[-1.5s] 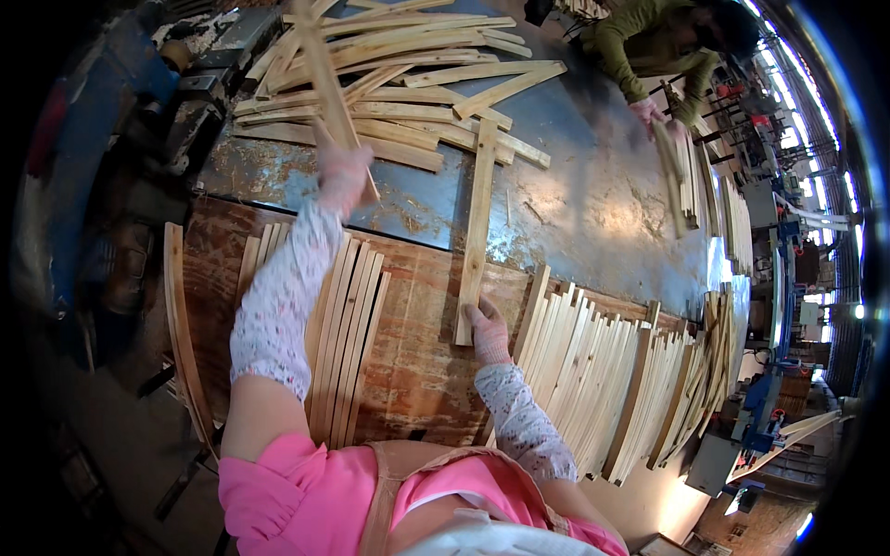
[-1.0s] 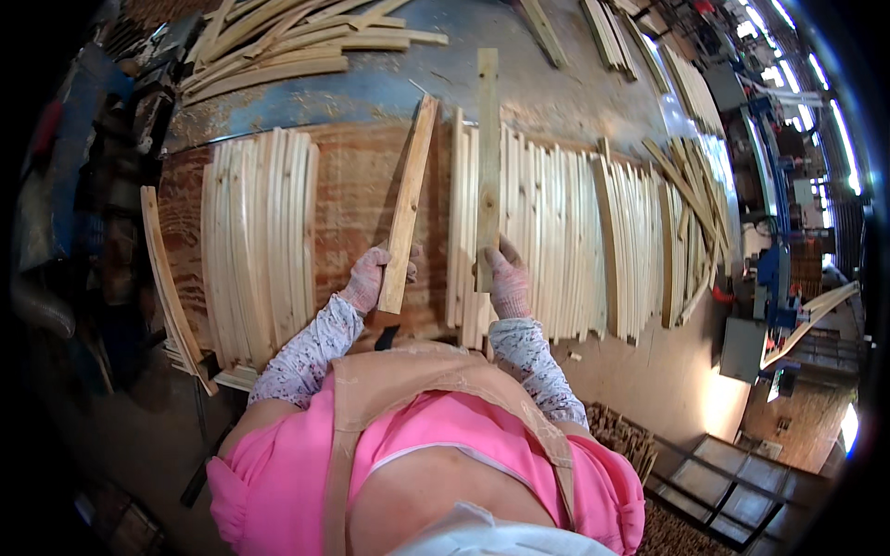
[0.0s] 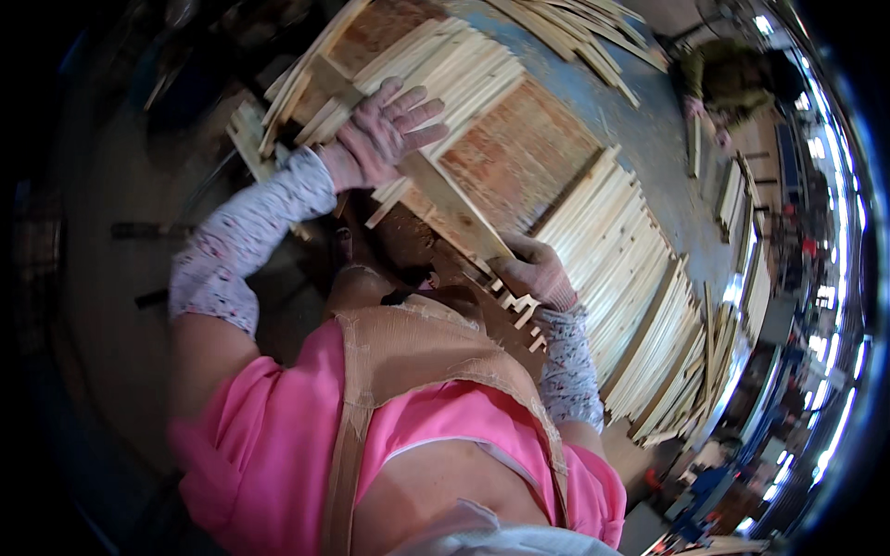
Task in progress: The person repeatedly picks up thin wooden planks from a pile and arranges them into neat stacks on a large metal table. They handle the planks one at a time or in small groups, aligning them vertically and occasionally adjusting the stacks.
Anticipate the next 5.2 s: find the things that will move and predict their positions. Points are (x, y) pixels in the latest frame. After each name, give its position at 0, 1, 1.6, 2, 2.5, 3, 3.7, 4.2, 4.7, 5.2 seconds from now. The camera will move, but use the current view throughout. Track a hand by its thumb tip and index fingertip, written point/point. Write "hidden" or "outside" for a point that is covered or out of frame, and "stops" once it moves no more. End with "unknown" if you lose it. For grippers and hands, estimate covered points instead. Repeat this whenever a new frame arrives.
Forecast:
greenish knotted plank: (417, 170) (406, 109) (406, 109) (406, 109) (406, 109) (382, 67) (364, 30) (383, 21) stops
left hand: (412, 177)/(426, 130) (268, 185)/(270, 187) (287, 83)/(280, 74) (379, 99)/(357, 86) (371, 102)/(363, 89) (370, 84)/(365, 83) (328, 66)/(335, 37) (399, 74)/(401, 48) (496, 176)/(499, 170) (523, 137)/(522, 125)
right hand: (498, 257)/(492, 236) (368, 153)/(374, 138) (467, 158)/(472, 156) (446, 153)/(451, 145) (431, 113)/(424, 91) (405, 62)/(395, 35) (472, 154)/(488, 135) (544, 62)/(562, 55) (544, 27)/(561, 17) (557, 44)/(568, 36)

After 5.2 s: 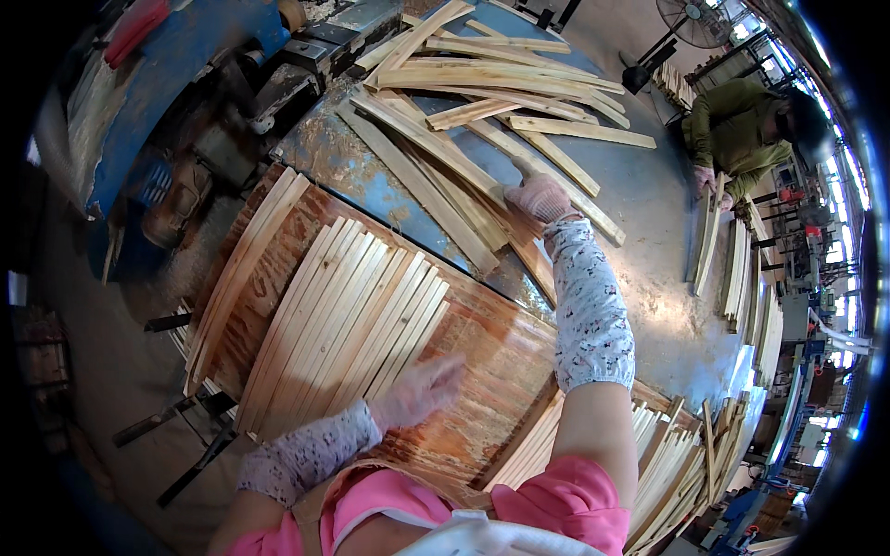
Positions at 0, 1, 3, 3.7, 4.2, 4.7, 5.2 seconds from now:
small bunch of wooden planks: (445, 167) (403, 192) (383, 218) (454, 301) (462, 390) (477, 412) (489, 422)
left hand: (455, 391)/(457, 356) (397, 268)/(412, 261) (356, 249)/(404, 236) (437, 425)/(442, 381) (418, 473)/(418, 429) (447, 448)/(446, 403) (477, 263)/(476, 231)
right hand: (496, 193)/(513, 163) (465, 233)/(483, 204) (469, 240)/(481, 207) (510, 438)/(522, 393) (420, 481)/(451, 455) (446, 498)/(464, 481) (486, 443)/(518, 425)

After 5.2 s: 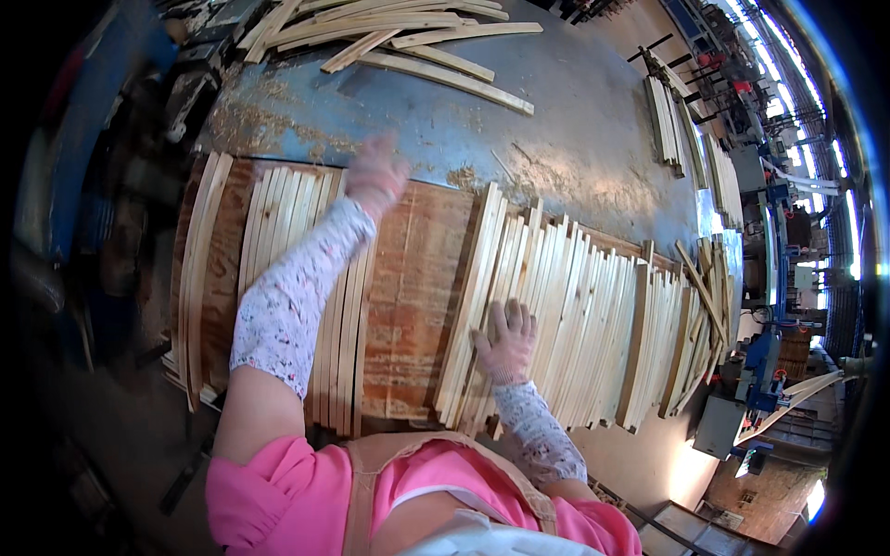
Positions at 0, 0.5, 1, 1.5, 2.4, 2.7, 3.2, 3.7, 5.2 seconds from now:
brown-streaked wooden plank: (359, 49) (381, 43) (395, 118) (459, 371) (514, 332) (679, 344) hidden hidden hidden
pale wooden plank: hidden hidden hidden hidden hidden hidden (457, 295) (451, 311) (305, 323)
left hand: (398, 164)/(387, 139) (353, 63)/(346, 55) (257, 135)/(264, 137) (260, 358)/(272, 336) (330, 387)/(328, 364) (420, 366)/(403, 344) (432, 375)/(407, 356) (478, 247)/(470, 222) (278, 359)/(257, 347)
right hand: (476, 331)/(498, 302) (474, 335)/(497, 308) (476, 327)/(501, 295) (519, 342)/(546, 310) (529, 403)/(524, 393) (660, 396)/(655, 391) (659, 322)/(660, 310) (544, 375)/(545, 353) (498, 339)/(500, 307)

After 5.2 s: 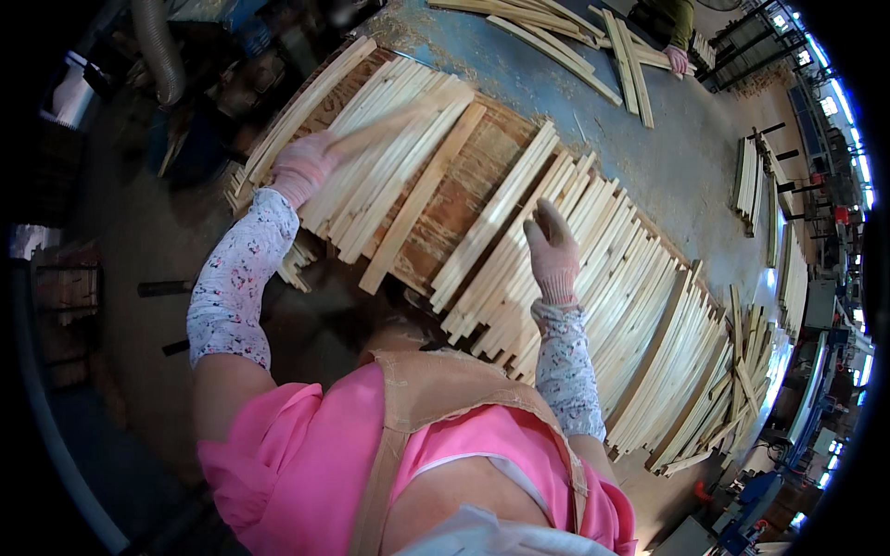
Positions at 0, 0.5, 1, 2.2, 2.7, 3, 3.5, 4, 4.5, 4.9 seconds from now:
pale wooden plank: (382, 128) (328, 90) (312, 101) (321, 107) hidden hidden hidden hidden hidden hidden
pale wooden plank: (494, 211) (494, 211) (494, 211) (494, 211) (479, 229) (489, 236) (498, 217) hidden hidden hidden
wide batch of wooden planks: (549, 271) (549, 271) (549, 271) (549, 271) (549, 271) (549, 271) (549, 271) (546, 282) (539, 262) (526, 281)
left hand: (344, 151)/(334, 143) (312, 129)/(306, 104) (314, 126)/(303, 114) (472, 232)/(462, 186) (471, 236)/(470, 208) (468, 236)/(479, 225) (478, 267)/(476, 228) (480, 238)/(467, 206) (494, 186)/(486, 157) (479, 214)/(474, 213)
right hand: (523, 227)/(535, 205) (510, 280)/(521, 271) (507, 296)/(519, 287) (501, 304)/(511, 295) (514, 327)/(519, 315) (518, 311)/(524, 294) (545, 367)/(554, 359) (558, 392)/(541, 392) (587, 318)/(604, 326) (589, 307)/(607, 306)

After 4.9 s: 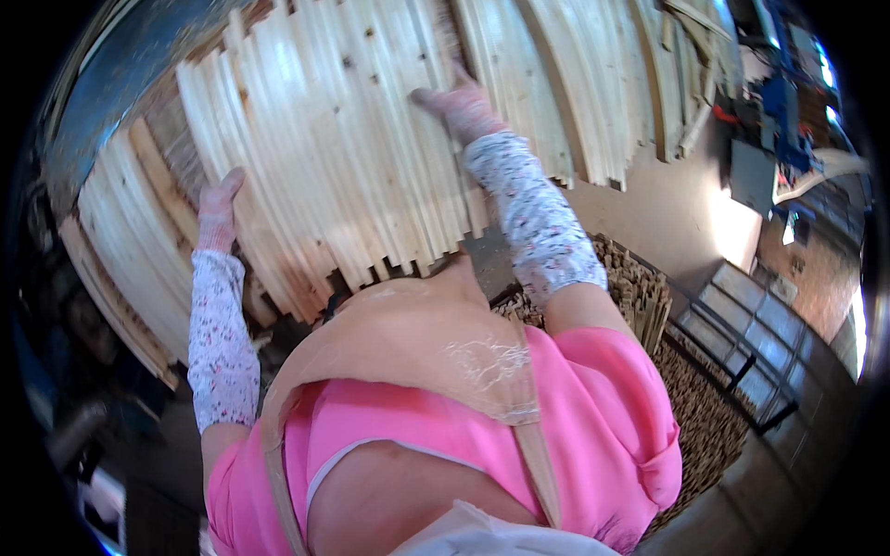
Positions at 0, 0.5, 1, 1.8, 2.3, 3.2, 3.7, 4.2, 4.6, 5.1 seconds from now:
wide batch of wooden planks: (334, 153) (338, 127) outside (341, 152) (337, 145) stops
handful of wooden planks: hidden hidden hidden hidden hidden hidden (436, 44) (455, 96) (529, 63) (447, 100)
left hand: (238, 169)/(242, 165) (186, 187)/(191, 168) (108, 145)/(99, 121) (262, 204)/(221, 191) (316, 204)/(246, 192) (303, 188)/(254, 175) (294, 24)/(287, 16) (243, 4)/outside (296, 251)/(248, 228) (487, 267)/(483, 256)
right hand: (414, 96)/(439, 64) (454, 49)/(461, 17) outside (443, 102)/(463, 83) (375, 153)/(372, 105) (287, 16)/outside (411, 40)/(404, 31) (460, 135)/(432, 130) (549, 89)/(478, 67) (455, 138)/(425, 140)

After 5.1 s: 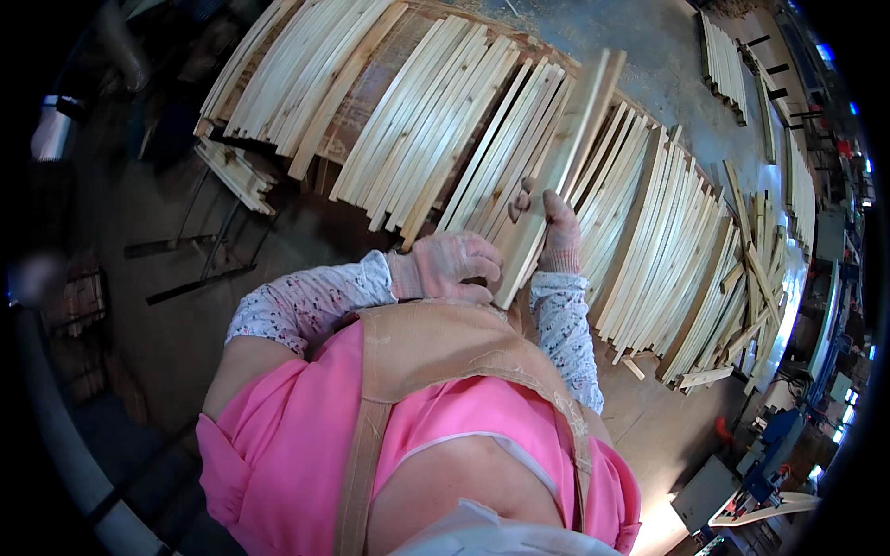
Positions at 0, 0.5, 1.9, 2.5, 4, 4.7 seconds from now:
handful of wooden planks: (560, 167) (526, 172) (627, 197) (679, 217) (698, 278) (702, 278)
left hand: (482, 287)/(489, 270) (463, 35)/(463, 27) (518, 289)/(521, 272) (577, 260)/(615, 209) (681, 311)/(674, 292) (593, 289)/(598, 260)
right hand: (545, 189)/(525, 181) (485, 216)/(482, 216) (587, 204)/(594, 194) (649, 287)/(699, 269) (676, 304)/(695, 296) (683, 302)/(703, 286)

